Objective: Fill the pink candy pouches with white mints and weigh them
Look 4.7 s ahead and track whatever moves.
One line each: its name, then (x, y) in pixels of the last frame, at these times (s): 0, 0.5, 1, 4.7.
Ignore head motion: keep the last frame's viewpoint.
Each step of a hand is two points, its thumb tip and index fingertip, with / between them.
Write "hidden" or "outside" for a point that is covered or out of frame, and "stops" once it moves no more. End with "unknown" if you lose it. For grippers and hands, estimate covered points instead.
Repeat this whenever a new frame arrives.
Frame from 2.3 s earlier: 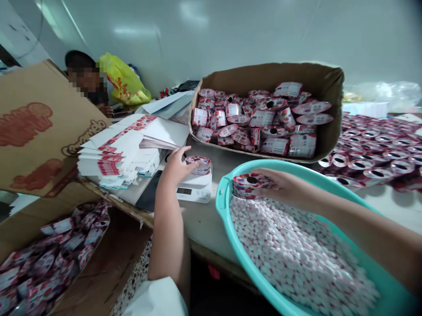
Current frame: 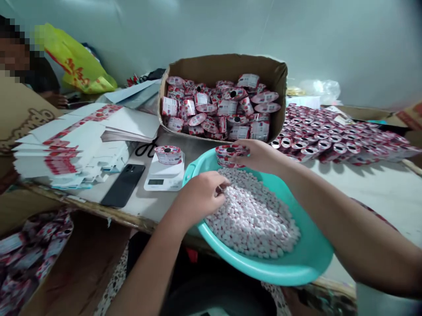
left hand: (221, 198)/(232, 193) (154, 131)/(150, 125) (167, 147)/(168, 141) (155, 139)/(158, 141)

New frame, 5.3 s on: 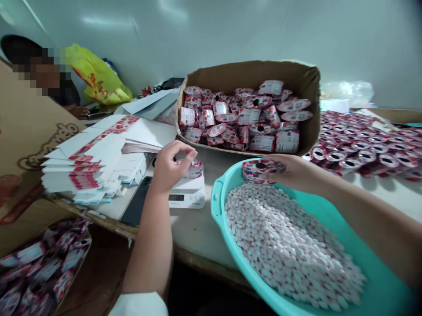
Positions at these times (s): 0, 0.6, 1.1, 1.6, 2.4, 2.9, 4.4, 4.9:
pink candy pouch: (194, 169) (191, 168) (229, 136) (400, 168) hidden hidden hidden hidden
pink candy pouch: (262, 171) (262, 171) (352, 136) hidden hidden hidden (184, 170) (185, 171)
pink candy pouch: hidden hidden hidden outside outside outside (342, 176) (342, 176)
left hand: (197, 153)/(196, 156) (190, 173)/(194, 158) (235, 145)/(224, 126) (403, 173)/(390, 161) (393, 192)/(406, 182) outside/(413, 192) (187, 178)/(181, 162) (153, 167)/(153, 162)
right hand: (260, 172)/(258, 160) (261, 171)/(258, 159) (355, 147)/(355, 130) unknown

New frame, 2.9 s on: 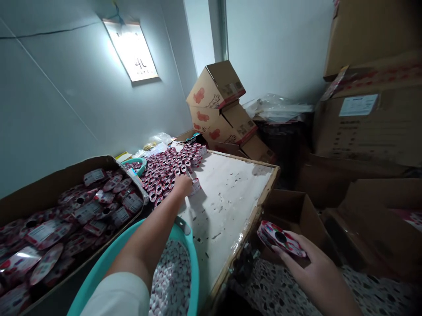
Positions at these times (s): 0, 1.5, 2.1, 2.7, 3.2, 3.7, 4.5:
pink candy pouch: (281, 240) outside outside outside outside outside outside
pink candy pouch: (194, 186) (170, 203) stops
left hand: (196, 189)/(192, 185) outside outside outside outside outside outside
right hand: (278, 244)/(280, 235) outside outside outside outside outside outside

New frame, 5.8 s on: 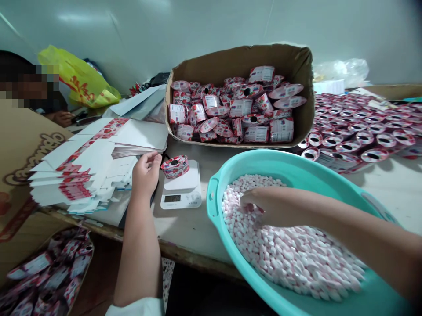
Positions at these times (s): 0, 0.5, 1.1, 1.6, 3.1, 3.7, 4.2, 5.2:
pink candy pouch: (175, 166) (175, 166) (175, 166) (174, 158) outside hidden hidden hidden
pink candy pouch: hidden hidden hidden hidden hidden hidden (270, 102) (234, 159)
left hand: (160, 155)/(158, 153) (161, 155)/(159, 154) (160, 155)/(158, 153) (176, 164)/(168, 149) (254, 196)/(243, 197) (252, 199)/(241, 197) (255, 200)/(244, 197) (245, 172)/(236, 144)
right hand: (259, 226)/(247, 214) (256, 212)/(253, 217) unknown

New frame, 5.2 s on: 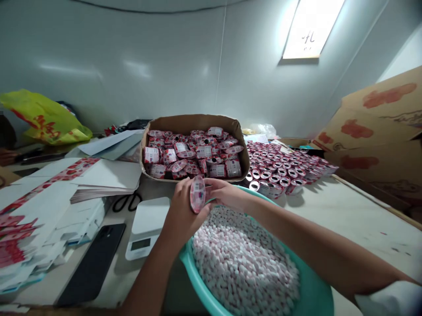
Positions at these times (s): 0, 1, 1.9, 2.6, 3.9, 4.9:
pink candy pouch: (198, 194) (204, 194) (210, 208) (211, 209) stops
left hand: (207, 205)/(198, 182) (192, 183)/(198, 190) (215, 215)/(214, 197) (217, 215)/(212, 210) (214, 223)/(213, 209) (213, 222)/(212, 214)
right hand: (201, 197)/(195, 186) (205, 188)/(199, 181) (255, 292)/(222, 237) (242, 243)/(239, 233) (242, 210)/(229, 197) (257, 279)/(237, 272)

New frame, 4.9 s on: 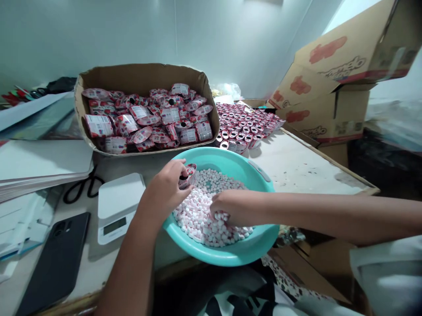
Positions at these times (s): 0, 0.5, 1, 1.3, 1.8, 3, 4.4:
pink candy pouch: (187, 176) (188, 181) (189, 182) (188, 188) (187, 183) (191, 187) (191, 187)
left hand: (190, 185)/(187, 177) (189, 184)/(186, 184) (184, 192)/(184, 186) (187, 198)/(193, 185) (186, 190)/(187, 187) (189, 194)/(193, 189) (191, 192)/(195, 176)
right hand: (231, 218)/(215, 218) (228, 239)/(190, 203) (232, 223)/(214, 219) (208, 187)/(205, 191) (193, 186)/(185, 174) (248, 223)/(224, 218) (234, 203)/(224, 200)

